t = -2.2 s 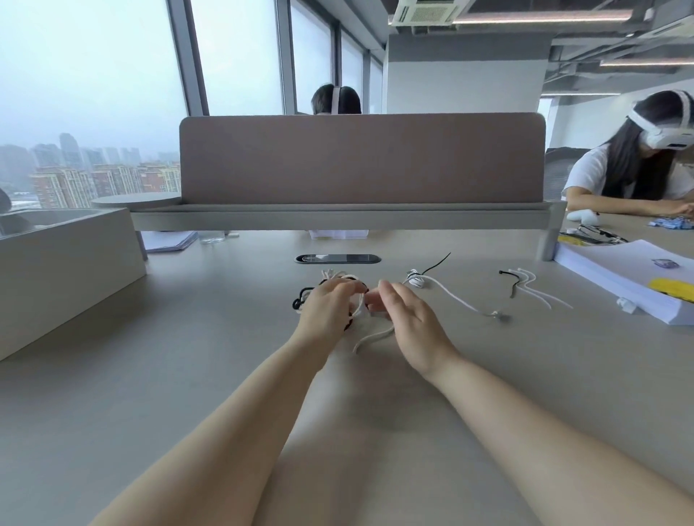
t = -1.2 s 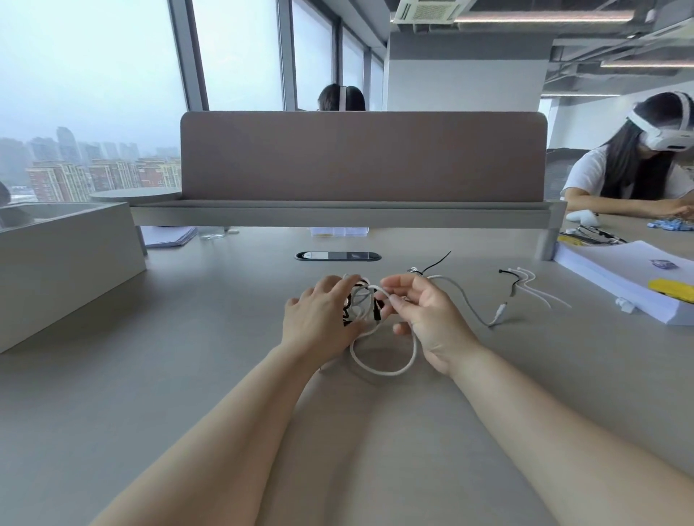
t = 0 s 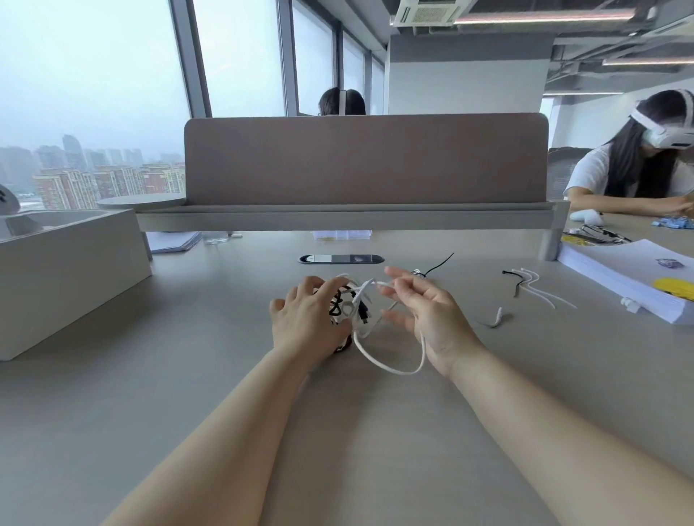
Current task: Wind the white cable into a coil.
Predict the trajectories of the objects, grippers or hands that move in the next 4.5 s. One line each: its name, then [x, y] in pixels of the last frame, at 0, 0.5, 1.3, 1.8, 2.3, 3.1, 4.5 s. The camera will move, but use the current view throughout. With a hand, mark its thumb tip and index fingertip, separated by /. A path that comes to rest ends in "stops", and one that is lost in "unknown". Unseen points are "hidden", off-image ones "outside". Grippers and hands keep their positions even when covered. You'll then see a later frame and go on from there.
white cable: [396, 369] [423, 302] [416, 316] [418, 338] [424, 316] [418, 318] [414, 320]
tangle of black and white cables: [346, 310] [338, 305] [362, 304] [362, 308] [339, 303] [301, 321] [301, 321]
left hand: [345, 313]/[346, 274] [330, 310]/[336, 273] [335, 310]/[346, 270] [349, 301]/[346, 269] [285, 307]/[303, 273] [405, 309]/[388, 310] [362, 282]/[362, 285]
right hand: [395, 280]/[384, 281] [442, 254]/[429, 281] [410, 272]/[404, 286] [386, 292]/[380, 304] [422, 273]/[410, 286] [416, 271]/[411, 275] [385, 281]/[383, 285]

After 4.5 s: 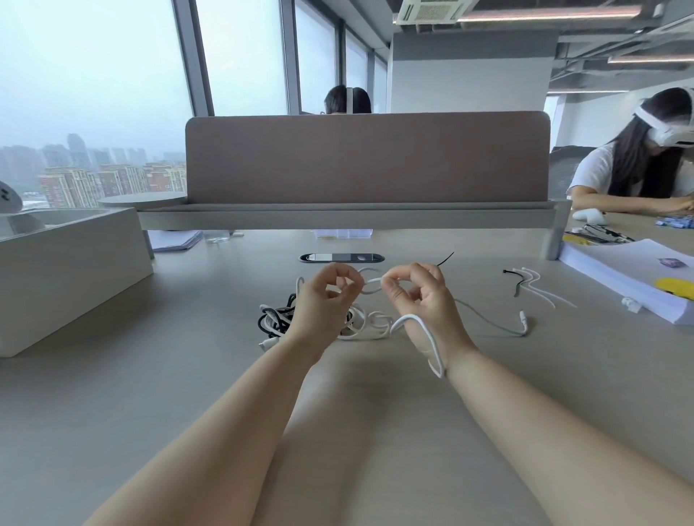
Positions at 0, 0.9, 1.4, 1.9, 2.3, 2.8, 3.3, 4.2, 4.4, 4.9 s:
white cable: [412, 319] [414, 341] [420, 337] [413, 344] [414, 339] [427, 325] [421, 323] [403, 304] [376, 280] [392, 255]
left hand: [361, 281]/[360, 284] [377, 293]/[377, 294] [381, 288]/[382, 296] [364, 294]/[379, 292] [378, 295]/[385, 295] [349, 262]/[355, 265] [322, 240]/[370, 256] [355, 267]/[360, 261] [317, 250]/[324, 240] [317, 245]/[329, 255]
right hand: [383, 280]/[381, 283] [392, 283]/[390, 294] [396, 290]/[396, 301] [385, 292]/[387, 302] [401, 289]/[401, 287] [435, 284]/[430, 293] [418, 283]/[419, 269] [392, 276]/[395, 284] [385, 292]/[372, 313] [444, 260]/[431, 258]

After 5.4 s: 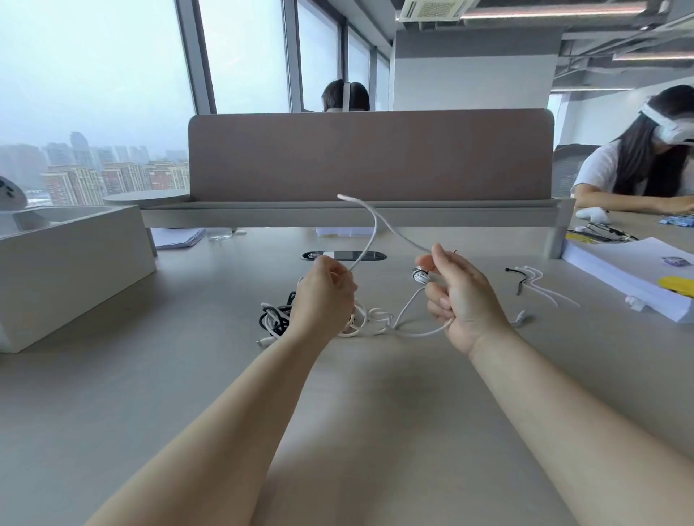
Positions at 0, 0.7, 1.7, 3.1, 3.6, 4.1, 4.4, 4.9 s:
white cable: [396, 233] [406, 250] [388, 271] [356, 300] [374, 297] [391, 287] [393, 288] [374, 274]
left hand: [345, 270]/[349, 273] [345, 262]/[353, 252] [365, 250]/[377, 272] [331, 249]/[348, 252] [355, 259]/[369, 282] [386, 265]/[395, 300] [384, 268]/[397, 299] [358, 250]/[389, 263]
right hand: [434, 245]/[425, 261] [445, 277]/[465, 245] [390, 275]/[393, 287] [358, 307]/[365, 322] [361, 296]/[378, 295] [393, 271]/[400, 278] [397, 267]/[402, 274] [376, 282]/[379, 293]

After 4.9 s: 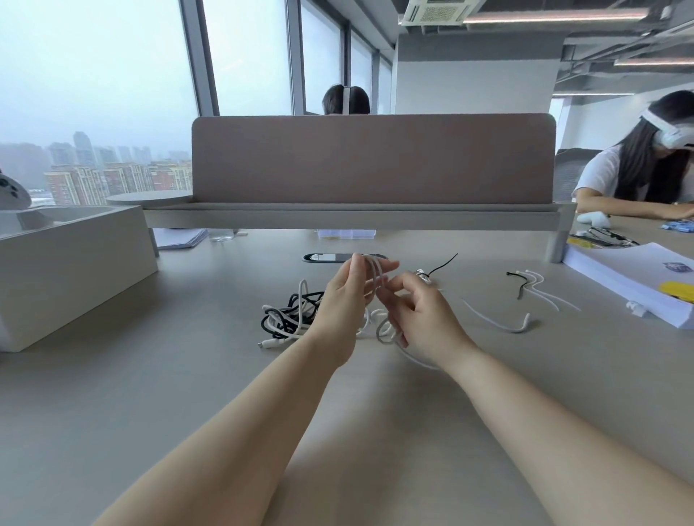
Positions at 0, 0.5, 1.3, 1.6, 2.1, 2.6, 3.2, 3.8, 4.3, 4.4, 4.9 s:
white cable: [375, 277] [354, 289] [379, 293] [385, 290] [384, 272] [373, 268] [364, 276] [348, 302] [348, 279] [344, 277] [364, 289]
left hand: [359, 253]/[391, 266] [321, 243]/[346, 261] [371, 277]/[376, 305] [397, 279]/[391, 309] [371, 266]/[381, 290] [362, 258]/[377, 282] [345, 247]/[366, 261] [307, 256]/[324, 268] [334, 248]/[353, 262] [328, 245]/[346, 258] [360, 266]/[364, 289]
right hand: [377, 285]/[380, 296] [363, 317]/[371, 318] [381, 289]/[386, 286] [393, 279]/[395, 284] [393, 278]/[399, 287] [400, 271]/[394, 275] [368, 299]/[378, 306] [445, 285]/[422, 283] [364, 311]/[365, 306] [361, 306]/[371, 311] [374, 287]/[376, 289]

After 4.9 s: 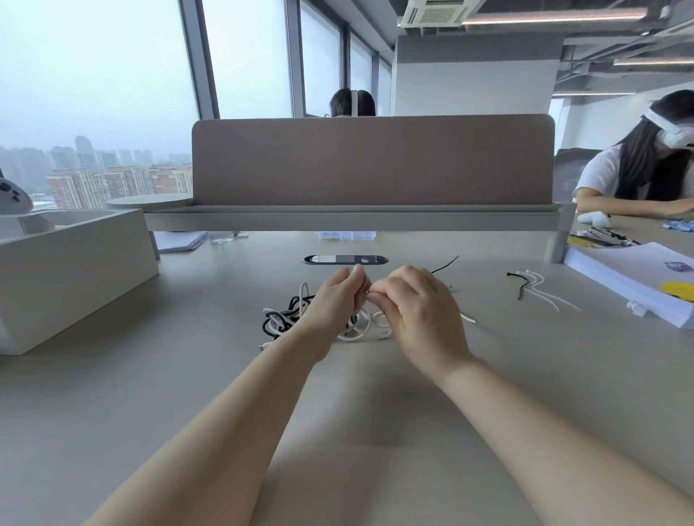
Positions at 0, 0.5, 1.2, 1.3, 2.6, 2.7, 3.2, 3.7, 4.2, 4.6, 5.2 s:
white cable: [363, 291] [377, 303] [365, 271] [357, 269] [318, 280] [319, 279] [325, 284] [337, 298] [343, 297] [344, 294] [342, 283]
left hand: [359, 267]/[364, 291] [381, 265]/[370, 315] [356, 250]/[366, 282] [341, 245]/[357, 274] [292, 249]/[314, 267] [297, 249]/[319, 269] [305, 251]/[325, 273] [312, 253]/[332, 274] [322, 255]/[340, 280] [325, 256]/[344, 281] [328, 253]/[346, 276]
right hand: [373, 288]/[375, 290] [378, 292]/[404, 302] [380, 284]/[384, 290] [372, 291]/[378, 297] [386, 280]/[411, 263] [398, 276]/[413, 279] [399, 277]/[412, 259] [418, 265]/[433, 278] [390, 271]/[391, 275] [403, 275]/[386, 258] [382, 303]/[389, 309]

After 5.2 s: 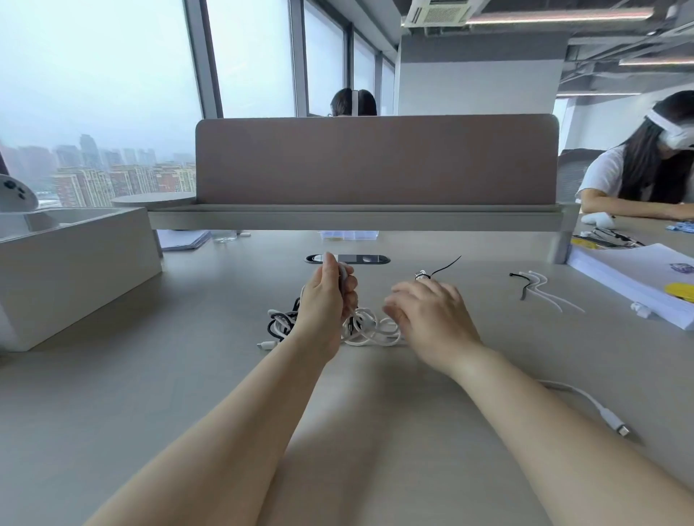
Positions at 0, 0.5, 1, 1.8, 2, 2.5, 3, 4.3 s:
white cable: [344, 282] [350, 290] [369, 301] [377, 280] [364, 275] [365, 280] [343, 280] [393, 306]
left hand: [330, 252]/[348, 275] [339, 253]/[354, 281] [372, 271]/[370, 301] [374, 266]/[376, 296] [353, 249]/[363, 282] [347, 247]/[373, 271] [328, 247]/[344, 276] [409, 295]/[400, 321]
right hand: [383, 302]/[390, 308] [358, 307]/[357, 309] [375, 305]/[389, 296] [403, 271]/[401, 280] [386, 280]/[384, 295] [372, 290]/[374, 319] [352, 327]/[371, 332] [393, 281]/[402, 312]

